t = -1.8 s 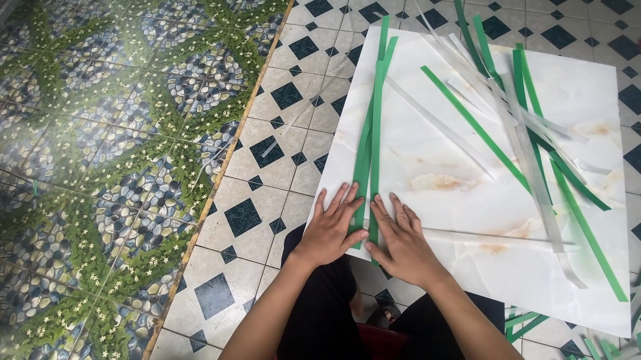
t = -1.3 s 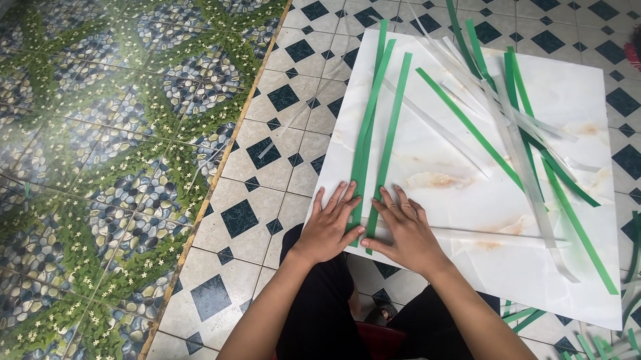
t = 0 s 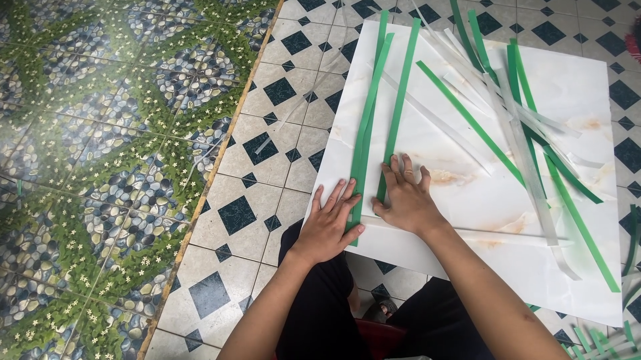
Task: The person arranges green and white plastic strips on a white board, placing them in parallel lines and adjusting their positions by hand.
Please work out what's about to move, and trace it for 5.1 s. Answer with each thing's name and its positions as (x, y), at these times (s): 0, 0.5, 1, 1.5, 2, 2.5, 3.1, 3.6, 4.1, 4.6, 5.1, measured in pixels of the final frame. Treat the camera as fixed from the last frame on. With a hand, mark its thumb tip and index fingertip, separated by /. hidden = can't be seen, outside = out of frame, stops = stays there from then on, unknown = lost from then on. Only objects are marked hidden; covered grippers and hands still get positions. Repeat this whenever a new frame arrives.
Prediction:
green plastic strip: (399, 110) (385, 116) (373, 128) (429, 117) (414, 120) (425, 132) (393, 143) (383, 148) (376, 158) stops
translucent white plastic strip: (469, 235) (469, 235) (469, 235) (469, 235) (469, 235) (469, 235) (469, 235) (462, 255) (466, 258) (467, 250) (474, 247)
right hand: (370, 201)/(384, 167) (378, 190)/(389, 168) (394, 175)/(394, 180) (396, 183)/(397, 173) (398, 191)/(401, 187) (419, 202)/(421, 199) (389, 211)/(390, 197) (383, 214)/(386, 188) (370, 220)/(376, 195) (362, 240)/(369, 191) (364, 229)/(372, 190)

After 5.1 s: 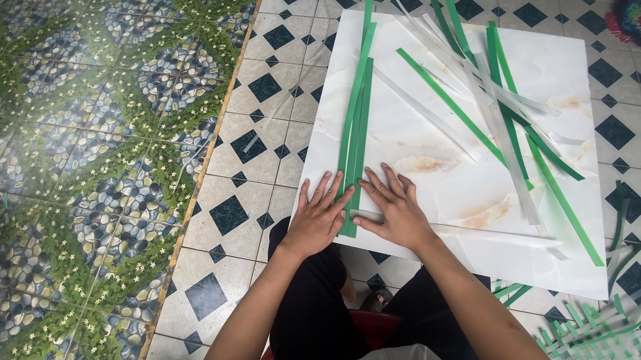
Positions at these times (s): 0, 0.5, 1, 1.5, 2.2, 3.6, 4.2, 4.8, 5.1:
translucent white plastic strip: (506, 140) (506, 140) (506, 140) (506, 140) (506, 140) (506, 140) (506, 140) (502, 131) (566, 142)
translucent white plastic strip: (457, 232) (456, 230) (457, 231) (459, 232) (459, 234) (440, 233) stops
left hand: (342, 213)/(355, 188) (344, 216)/(357, 189) (357, 230)/(356, 188) (360, 232)/(351, 190) (361, 233)/(354, 187) stops
right hand: (352, 221)/(358, 181) (354, 219)/(358, 182) (354, 220)/(358, 183) (353, 221)/(356, 183) (357, 229)/(356, 205) (367, 301)/(367, 291) (370, 298)/(367, 288) (523, 200)/(532, 201) (570, 233)/(574, 237)

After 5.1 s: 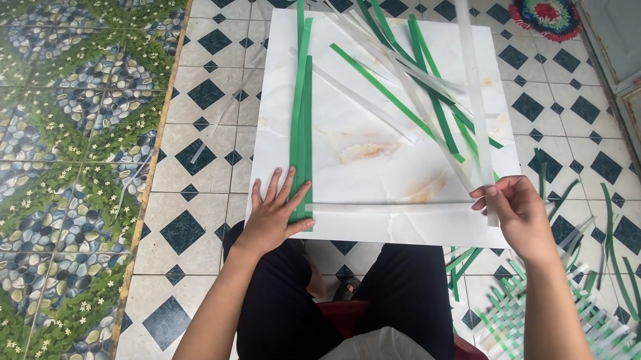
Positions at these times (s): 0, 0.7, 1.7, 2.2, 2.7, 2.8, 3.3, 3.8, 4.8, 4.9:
green plastic strip: (307, 140) (307, 140) (307, 140) (306, 131) (306, 130) (306, 129) (302, 122) (299, 119) (290, 119) (289, 119)
translucent white plastic strip: (478, 110) (393, 179) (400, 191) (400, 197) (404, 198) (406, 197) (404, 198) (399, 198) (394, 191) (393, 192)
left hand: (313, 225)/(309, 183) (313, 224)/(310, 183) (314, 224)/(309, 183) (314, 224)/(304, 179) (315, 224)/(300, 178) (315, 225)/(300, 178) (316, 224)/(299, 177) (315, 224)/(306, 182) (315, 226)/(287, 171) (315, 226)/(286, 170)
right hand: (492, 189)/(496, 191) (465, 210)/(463, 209) (351, 173)/(350, 173) (334, 186)/(335, 190) (338, 180)/(337, 188) (339, 179)/(337, 188) (338, 183)/(339, 191) (328, 189)/(332, 193) (318, 182)/(328, 183) (318, 183)/(328, 183)

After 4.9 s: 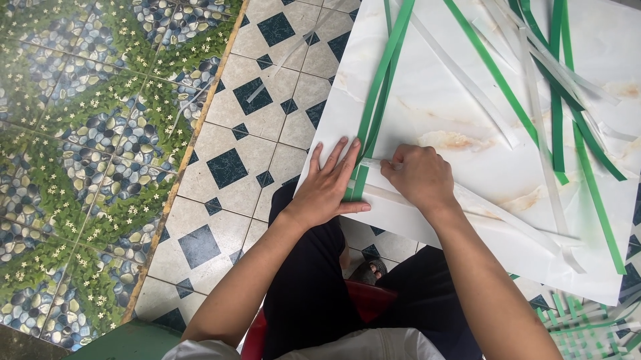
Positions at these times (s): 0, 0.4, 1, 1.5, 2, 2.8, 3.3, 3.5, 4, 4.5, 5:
green plastic strip: (388, 85) (393, 78) (393, 78) (393, 78) (393, 78) (393, 78) (393, 78) (393, 78) (386, 73) (392, 77) (394, 102)
long green plastic strip: (386, 82) (404, 83) (407, 79) (413, 78) (420, 75) (421, 78) (423, 78) (410, 75) (398, 76) (411, 71) (432, 71)
translucent white plastic strip: (473, 198) (463, 193) (464, 196) (466, 199) (468, 194) (464, 200) (464, 205) (462, 205) (464, 206) (460, 210) (450, 202)
left hand: (373, 211)/(359, 142) (374, 211)/(357, 140) (374, 212)/(359, 142) (370, 214)/(367, 153) (372, 214)/(364, 147) (373, 212)/(367, 152) (373, 211)/(373, 157) (373, 210)/(373, 159) (373, 207)/(375, 169) (374, 208)/(379, 169) (375, 207)/(379, 162)
right hand: (388, 164)/(398, 167) (385, 160)/(394, 163) (388, 160)/(398, 166) (385, 164)/(396, 169) (397, 150)/(407, 157) (381, 177)/(385, 170) (387, 164)/(393, 148) (383, 161)/(387, 144) (377, 157)/(383, 142) (372, 153)/(389, 160) (417, 154)/(413, 160)

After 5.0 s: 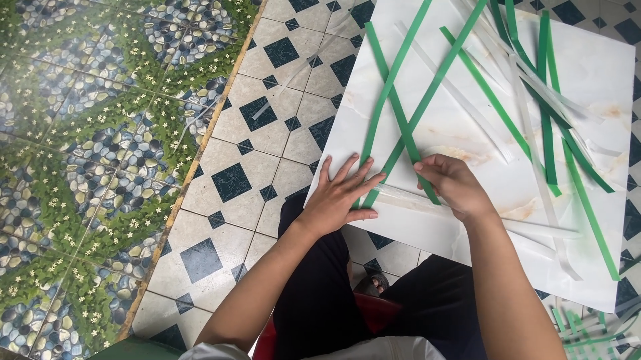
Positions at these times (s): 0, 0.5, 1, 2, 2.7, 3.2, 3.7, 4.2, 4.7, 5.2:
green plastic strip: (401, 118) (534, 121) (449, 91) (597, 91) (579, 89) stops
long green plastic strip: (431, 92) (421, 91) (410, 99) (414, 93) stops
translucent white plastic strip: (451, 213) (453, 214) (466, 236) (458, 232) stops
dark green plastic strip: (544, 98) (544, 98) (544, 98) (544, 98) (544, 98) (548, 99) (554, 111) outside (514, 140) (502, 86)
left hand: (380, 217)/(384, 174) (380, 218)/(382, 183) (381, 218)/(377, 185) (383, 214)/(383, 185) (388, 212)/(388, 181) (385, 211)/(386, 181) (385, 211)/(384, 181) stops
right hand: (419, 167)/(415, 173) (449, 161)/(450, 159) (408, 165)/(409, 167) (625, 182)/(618, 169) (620, 133)/(628, 130) (551, 159)/(551, 161) (578, 188)/(571, 189) outside (543, 236)/(530, 223) (492, 171)/(483, 162)

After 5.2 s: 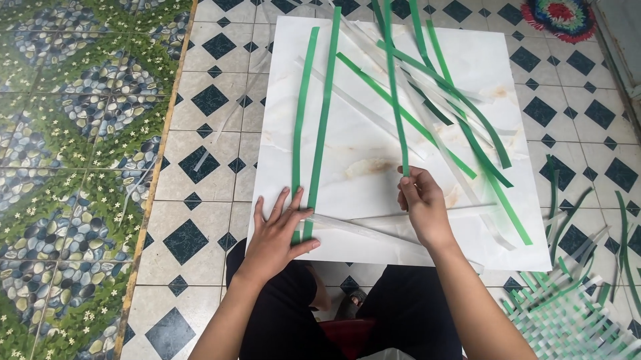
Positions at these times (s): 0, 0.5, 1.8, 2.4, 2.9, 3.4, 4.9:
long green plastic strip: (324, 122) (324, 122) (324, 122) (324, 122) (324, 122) (324, 122) (310, 134)
dark green plastic strip: (395, 100) (494, 95) (486, 93) stops
light green plastic strip: (473, 140) (473, 140) (482, 139) (543, 158) (622, 183) (369, 108) (364, 111)
left hand: (321, 244)/(311, 214) (324, 243)/(315, 215) (323, 241)/(316, 213) (325, 243)/(314, 213) (324, 243)/(313, 214) (323, 244)/(312, 214) (313, 230)/(314, 199)
right hand: (407, 179)/(399, 171) (540, 137)/(532, 126) (526, 224)/(533, 240) unknown

